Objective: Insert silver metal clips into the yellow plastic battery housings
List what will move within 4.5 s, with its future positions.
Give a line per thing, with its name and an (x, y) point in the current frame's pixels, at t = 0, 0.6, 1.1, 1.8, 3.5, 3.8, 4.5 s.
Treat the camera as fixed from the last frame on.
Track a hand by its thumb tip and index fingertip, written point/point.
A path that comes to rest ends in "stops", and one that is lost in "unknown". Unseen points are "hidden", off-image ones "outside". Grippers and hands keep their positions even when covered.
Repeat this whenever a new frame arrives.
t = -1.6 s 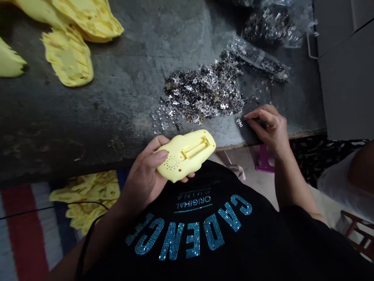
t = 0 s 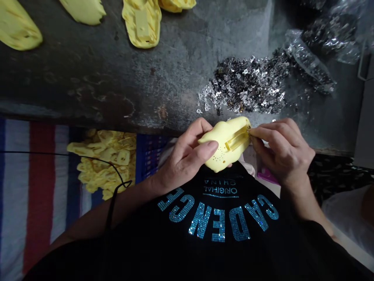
yellow plastic battery housing: (226, 144) (226, 143) (232, 146) (237, 144) (207, 133) (208, 134) (196, 135)
left hand: (216, 141)/(212, 141) (214, 138)/(210, 140) (229, 163)/(220, 152) (229, 194)/(244, 141) unknown
right hand: (252, 138)/(244, 133) (256, 140)/(245, 130) (246, 135)/(245, 121) (248, 136)/(249, 125) (213, 147)/(214, 143) (212, 155)/(213, 143) (217, 152)/(217, 150)

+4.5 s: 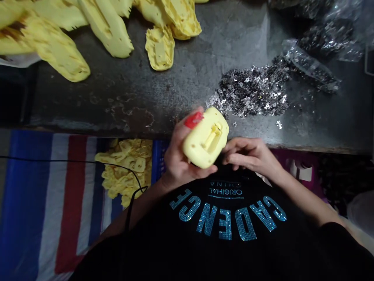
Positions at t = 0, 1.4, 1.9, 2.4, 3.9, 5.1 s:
yellow plastic battery housing: (206, 137) hidden hidden (233, 148) (171, 138) (219, 137)
right hand: (225, 152)/(225, 151) (247, 151)/(240, 149) (246, 149)/(235, 145) (241, 151)/(240, 124) (206, 116)/(208, 120) (228, 128)/(233, 133)

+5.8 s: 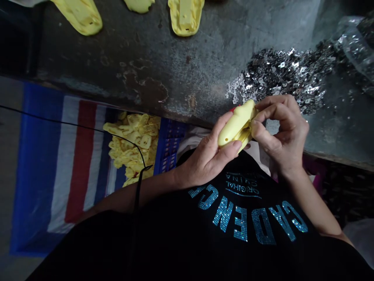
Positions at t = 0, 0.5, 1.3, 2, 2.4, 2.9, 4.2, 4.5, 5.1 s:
yellow plastic battery housing: (237, 126) (241, 128) (245, 127) (237, 125) (136, 137) hidden hidden hidden hidden
yellow plastic battery housing: (186, 13) (186, 13) (186, 13) (186, 13) (187, 7) (199, 16) (246, 127) (254, 130) (249, 132)
small silver metal clip: hidden hidden hidden hidden hidden hidden (291, 126) (287, 129) (278, 125)
right hand: (252, 122)/(257, 128) (254, 123)/(258, 130) (250, 128)/(257, 106) (243, 125)/(255, 99) (211, 36)/(193, 23) (197, 24)/(203, 22) (296, 127)/(293, 128) (289, 131)/(291, 133) (278, 132)/(279, 134)

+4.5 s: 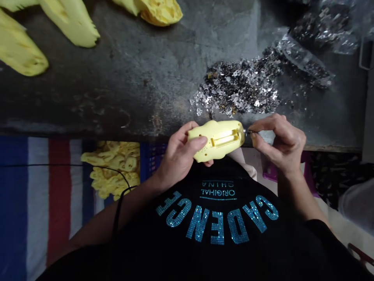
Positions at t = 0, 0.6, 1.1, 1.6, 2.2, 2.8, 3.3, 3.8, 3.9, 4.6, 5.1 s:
yellow plastic battery housing: (216, 140) (212, 142) (210, 143) (210, 143) (221, 150) (228, 151) (203, 127) (202, 129) (197, 133) (188, 143) (202, 145)
small silver metal clip: (247, 132) (237, 131) (234, 132) (232, 133) hidden hidden hidden hidden hidden hidden hidden
left hand: (213, 138)/(200, 139) (205, 143)/(194, 143) (206, 147)/(196, 145) (203, 144)/(196, 146) (226, 181)/(215, 142) (228, 189)/(239, 144) (203, 139)/(198, 126) (205, 182)/(178, 122) (207, 179)/(173, 128) (177, 165)/(167, 130) (195, 167)/(185, 124)
right hand: (250, 134)/(251, 136) (240, 136)/(237, 140) (239, 138)/(234, 137) (243, 141)/(230, 134) (235, 138)/(237, 125) (242, 140)/(245, 127) (224, 143)/(225, 123) (209, 130)/(213, 127) (204, 136)/(208, 129) (231, 117)/(234, 117) (236, 127)/(233, 126)

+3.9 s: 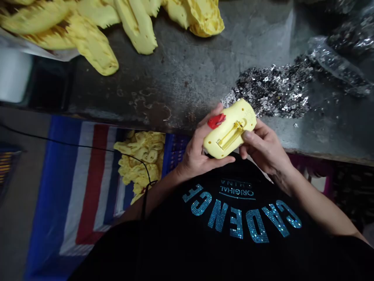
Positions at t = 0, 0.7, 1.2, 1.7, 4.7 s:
yellow plastic battery housing: (230, 129) (219, 138) (233, 140) (234, 142) (240, 136)
small silver metal clip: hidden hidden (260, 125) (258, 141) (255, 136)
left hand: (232, 174)/(213, 122) (210, 156)/(203, 124) (225, 160)/(220, 121) (232, 177)/(220, 123) (240, 162)/(232, 122)
right hand: (241, 131)/(239, 126) (257, 119)/(259, 119) (263, 128)/(259, 127) (257, 145)/(256, 143) (255, 139)/(255, 142)

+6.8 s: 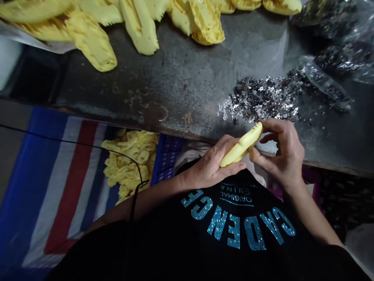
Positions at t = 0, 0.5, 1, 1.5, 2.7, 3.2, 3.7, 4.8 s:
yellow plastic battery housing: (242, 145) (225, 138) (197, 123) (188, 121) (205, 122) (223, 126) (227, 126) (240, 148)
small silver metal clip: hidden hidden hidden hidden hidden hidden (270, 144) (255, 139)
left hand: (245, 165)/(247, 149) (227, 150)/(231, 141) (198, 120)/(191, 103) (173, 108)/(188, 104) (199, 120)/(203, 112) (219, 129)/(221, 124) (222, 129)/(227, 126) (238, 149)/(243, 139)
right hand: (249, 147)/(258, 126) (241, 137)/(243, 113) (226, 113)/(229, 105) (210, 114)/(218, 117) (245, 152)/(239, 149) (266, 133)/(261, 137) (269, 145)/(267, 142) (260, 141)/(255, 138)

